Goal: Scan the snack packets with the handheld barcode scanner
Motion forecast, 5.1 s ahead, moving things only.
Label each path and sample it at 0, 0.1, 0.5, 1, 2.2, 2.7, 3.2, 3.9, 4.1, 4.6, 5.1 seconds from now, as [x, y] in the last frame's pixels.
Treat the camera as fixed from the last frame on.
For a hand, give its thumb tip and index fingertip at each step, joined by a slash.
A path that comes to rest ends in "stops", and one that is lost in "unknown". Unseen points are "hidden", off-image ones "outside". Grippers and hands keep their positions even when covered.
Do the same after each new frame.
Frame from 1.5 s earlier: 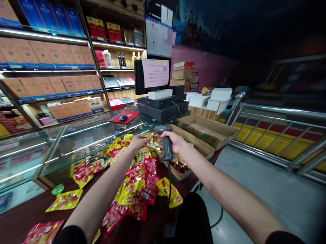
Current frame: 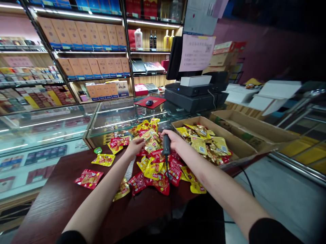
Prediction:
dark gray handheld barcode scanner: [166, 141] [165, 141] [163, 140] [149, 143] [149, 146] [145, 169] [142, 170] [143, 170] [143, 170] [175, 135] [180, 134]
gold snack packet: hidden hidden hidden [138, 142] hidden [132, 140] [132, 139] [132, 140] [131, 140] [158, 124] hidden
left hand: [149, 143]/[146, 140] [150, 144]/[147, 140] [145, 140]/[142, 138] [134, 137]/[132, 135] unknown
right hand: [162, 135]/[161, 134] [160, 135]/[159, 134] [160, 134]/[158, 133] [145, 139]/[141, 137] [145, 142]/[144, 138] [134, 167]/[136, 168] [131, 170]/[135, 172] [131, 170]/[135, 173] [132, 170]/[135, 170] [169, 130]/[166, 127] unknown

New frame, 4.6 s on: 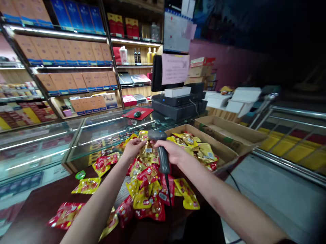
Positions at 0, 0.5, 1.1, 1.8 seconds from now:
dark gray handheld barcode scanner: [161, 150] [166, 148] [171, 146] [145, 154]
left hand: [148, 141]/[143, 144] [208, 130]/[201, 129] [150, 140]/[147, 139] [139, 158]/[135, 150]

